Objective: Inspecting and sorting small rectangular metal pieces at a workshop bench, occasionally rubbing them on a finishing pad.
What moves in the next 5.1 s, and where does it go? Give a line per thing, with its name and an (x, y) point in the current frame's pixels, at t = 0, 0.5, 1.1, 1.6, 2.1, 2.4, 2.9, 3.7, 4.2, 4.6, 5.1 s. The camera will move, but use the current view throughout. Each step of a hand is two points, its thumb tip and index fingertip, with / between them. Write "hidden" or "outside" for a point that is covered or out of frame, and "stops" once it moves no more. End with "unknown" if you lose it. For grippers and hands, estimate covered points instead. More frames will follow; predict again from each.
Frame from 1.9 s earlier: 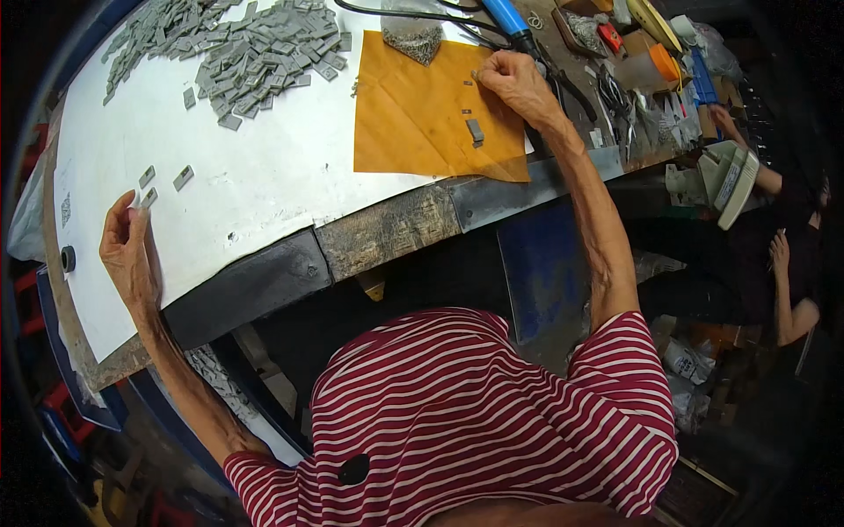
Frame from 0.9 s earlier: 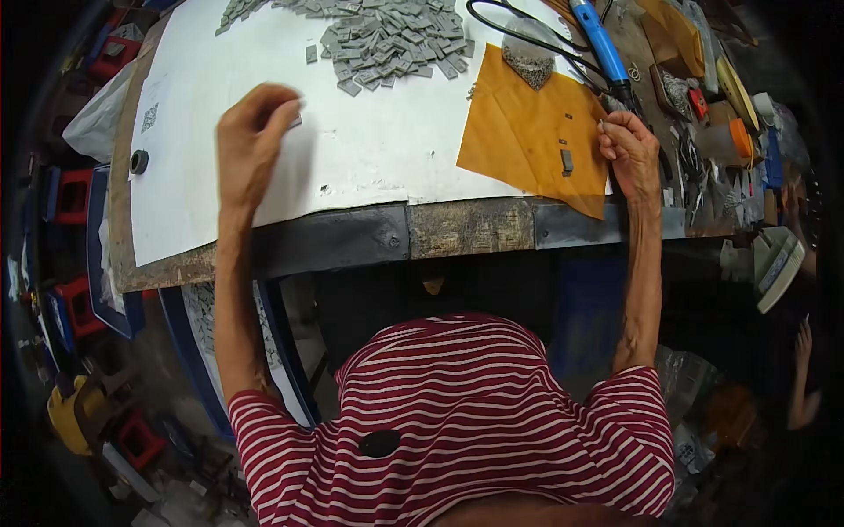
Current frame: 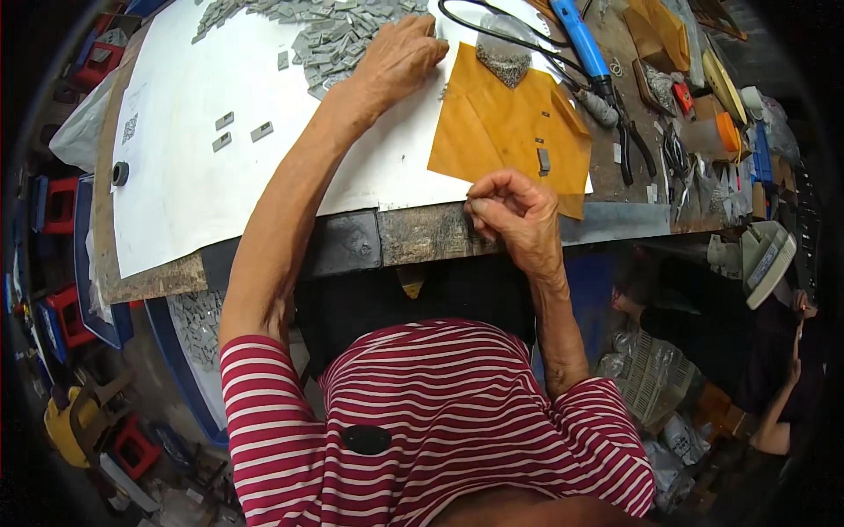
small grey rectangular plate: hidden (397, 83) (411, 138) (424, 152) (432, 161) (431, 164) (431, 167) (414, 157) (247, 145) (194, 149) (202, 145)
tiny dark metal clip: (468, 199) (459, 175) (441, 151) (442, 158) (441, 164) (441, 166) (438, 165) hidden hidden hidden hidden
left hand: (424, 62)/(430, 60) (396, 85)/(399, 85) (414, 146)/(425, 128) (417, 155)/(421, 132) (421, 165)/(427, 147) (424, 167)/(430, 150) (423, 166)/(431, 155) (408, 169)/(404, 151) (256, 147)/(256, 139) (195, 153)/(189, 148) (194, 156)/(192, 145)
right hand: (476, 204)/(472, 193) (467, 181)/(463, 170) (454, 157)/(448, 144) (452, 161)/(448, 149) (450, 161)/(451, 153) (450, 163)/(450, 156) (446, 165)/(442, 161) (444, 143)/(430, 143) (468, 163)/(450, 158) (536, 163)/(522, 158) (565, 134)/(561, 128)

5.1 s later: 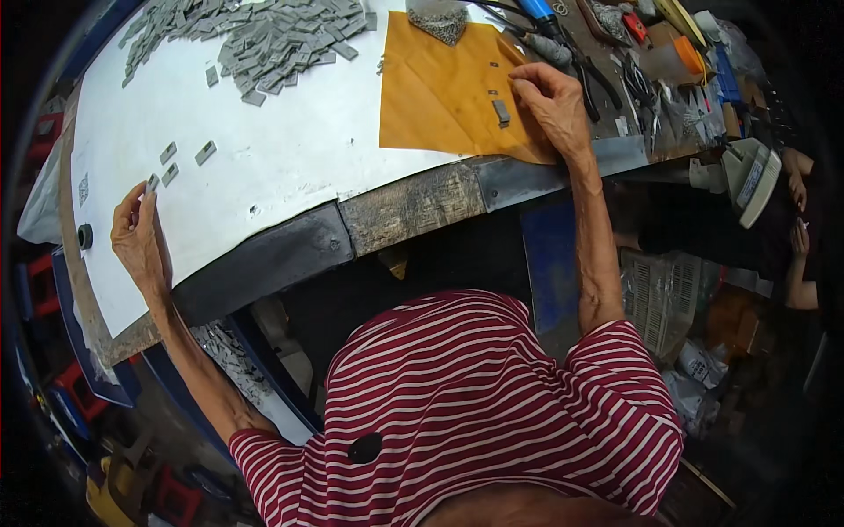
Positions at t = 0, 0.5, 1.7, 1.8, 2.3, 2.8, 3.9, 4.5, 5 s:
small grey rectangular plate: hidden hidden hidden hidden hidden (368, 35) (383, 153) (384, 154) (378, 147)
tiny dark metal clip: (493, 63) (493, 63) (527, 62) (526, 64) (524, 78) (520, 97) (386, 151) (389, 155) (379, 146)
left hand: (147, 196)/(144, 186) (148, 197)/(144, 185) (139, 202)/(132, 186) (145, 182)/(140, 163) (354, 27)/(351, 18) (365, 33)/(360, 19) (391, 162)/(390, 140) (391, 163)/(392, 142) (380, 155)/(373, 138)
right hand: (518, 80)/(513, 75) (500, 62)/(504, 61) (532, 65)/(530, 64) (539, 69)/(536, 66) (548, 93)/(542, 86) (526, 101)/(520, 92) (402, 145)/(403, 134) (398, 148)/(402, 137) (391, 137)/(390, 129)

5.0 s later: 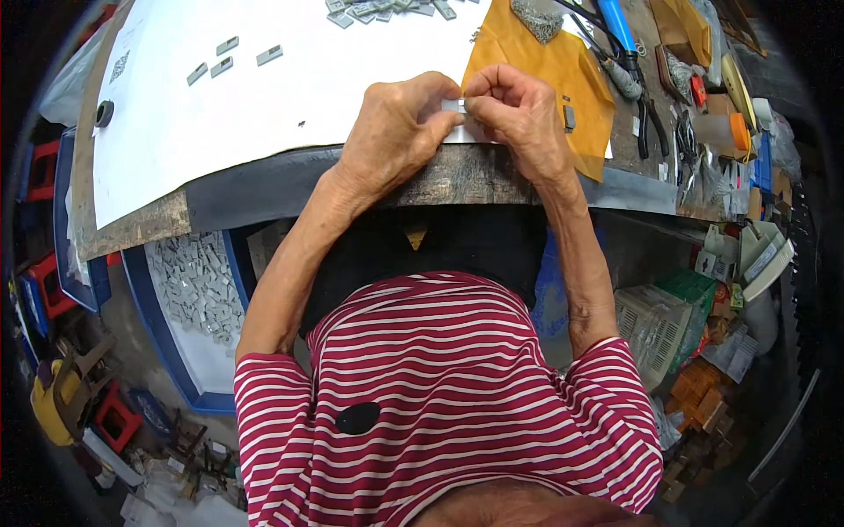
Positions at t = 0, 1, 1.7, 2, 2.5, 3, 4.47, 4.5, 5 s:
small grey rectangular plate: (454, 107) (436, 92) (382, 63) (226, 36) (217, 29) (218, 29) hidden hidden (219, 29)
small grey rectangular plate: outside outside outside outside outside outside outside outside (377, 29)
left hand: (454, 114)/(452, 96) (438, 101)/(431, 85) (392, 73)/(383, 59) (243, 39)/(244, 34) (226, 32)/(221, 27) (224, 36)/(220, 29) (281, 2)/outside (281, 2)/outside (357, 38)/(353, 17)
right hand: (470, 102)/(469, 95) (456, 86)/(446, 81) (480, 77)/(463, 76) (530, 97)/(515, 88) (599, 128)/(589, 116) (615, 130)/(607, 119) (590, 114)/(584, 109) (586, 110)/(581, 106) (570, 99)/(570, 98)

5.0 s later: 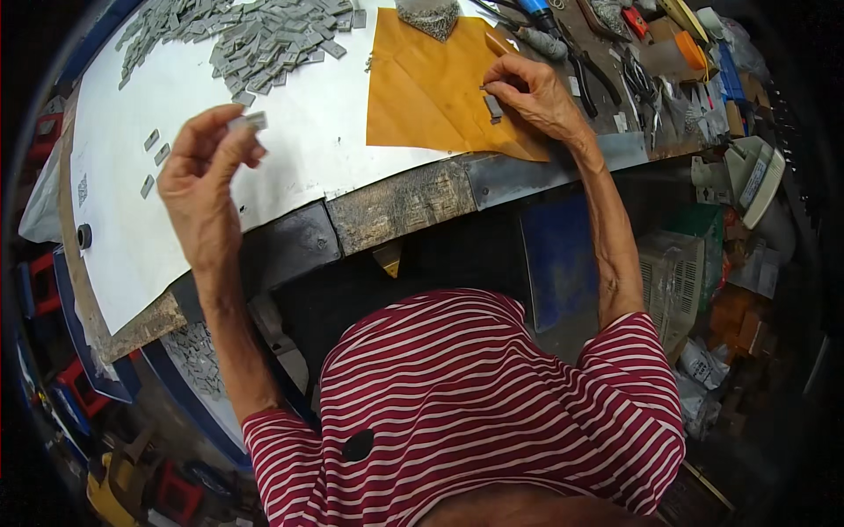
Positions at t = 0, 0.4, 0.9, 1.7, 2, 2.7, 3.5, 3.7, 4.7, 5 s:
small grey rectangular plate: (248, 123) (324, 129) (328, 140) (329, 142) (320, 136) (319, 130) (329, 140) (329, 144) (328, 130) (335, 129)
tiny dark metal clip: (483, 87) (486, 86) (483, 86) (485, 75) (451, 81) (334, 117) (323, 136) hidden hidden hidden
left hand: (245, 128)/(238, 107) (324, 134)/(319, 120) (331, 143)/(326, 130) (327, 146)/(324, 132) (319, 140)/(322, 124) (304, 132)/(321, 134) (312, 136)/(330, 150) (312, 135)/(328, 144) (321, 141)/(323, 123) (327, 143)/(319, 126)
right hand: (491, 85)/(492, 83) (495, 79)/(498, 77) (494, 86)/(497, 82) (496, 75)/(500, 76) (500, 63)/(500, 64) (354, 112)/(346, 107) (341, 136)/(338, 126) (336, 135)/(335, 131) (341, 116)/(333, 117) (345, 118)/(340, 120)

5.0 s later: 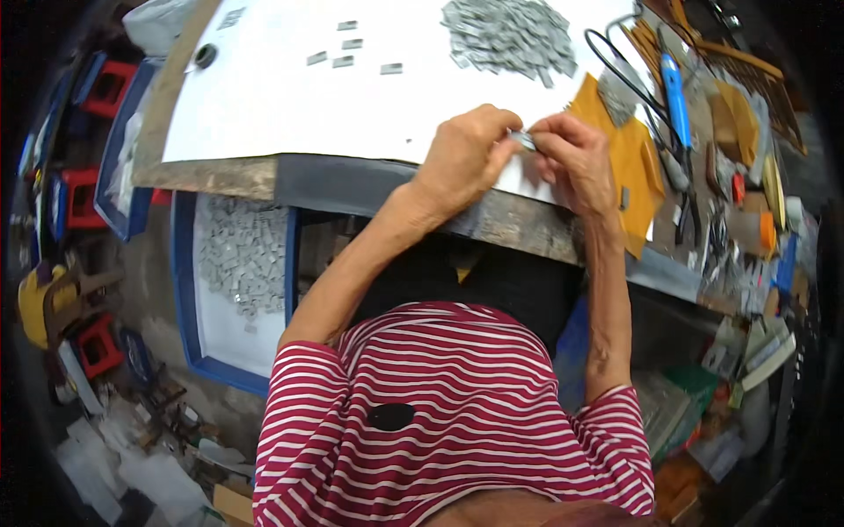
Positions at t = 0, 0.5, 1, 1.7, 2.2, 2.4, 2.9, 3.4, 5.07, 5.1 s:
small grey rectangular plate: (522, 138) (401, 96) (322, 82) (313, 83) (310, 78) (316, 78) stops
left hand: (516, 144)/(516, 127) (398, 100)/(397, 91) (320, 87)/(315, 77) (299, 88)/(296, 77) (293, 84)/(293, 72) (282, 84)/(283, 71) (369, 74)/(380, 62) (460, 45)/(467, 43) (504, 31)/(498, 31) (505, 34)/(500, 36)
right hand: (537, 136)/(530, 134) (549, 138)/(532, 134) (566, 181)/(554, 174) (664, 216)/(658, 207) (633, 196)/(629, 192) (632, 194)/(629, 188) (629, 194)/(631, 186) (630, 195)/(631, 187) (630, 168)/(625, 169) (630, 169)/(625, 170)

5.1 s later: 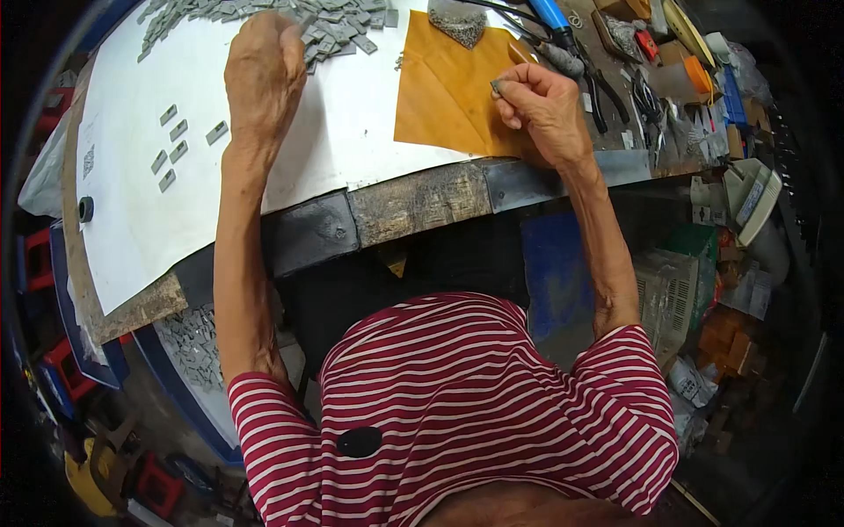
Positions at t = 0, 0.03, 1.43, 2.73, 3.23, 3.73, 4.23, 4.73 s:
small grey rectangular plate: hidden hidden (376, 106) (377, 125) (380, 124) (386, 136) (382, 138) (379, 130)
tiny dark metal clip: hidden hidden (408, 104) (380, 114) (387, 115) hidden hidden hidden
left hand: (293, 30)/(292, 33) (294, 34)/(294, 37) (360, 107)/(370, 103) (366, 115)/(377, 112) (368, 120)/(378, 116) (374, 126)/(380, 114) (365, 124)/(372, 117) (377, 137)/(374, 117)
right hand: (503, 84)/(499, 88) (504, 85)/(500, 88) (419, 104)/(413, 102) (394, 115)/(387, 109) (401, 119)/(393, 111) (397, 133)/(397, 123) (392, 131)/(391, 126) (393, 121)/(392, 118)

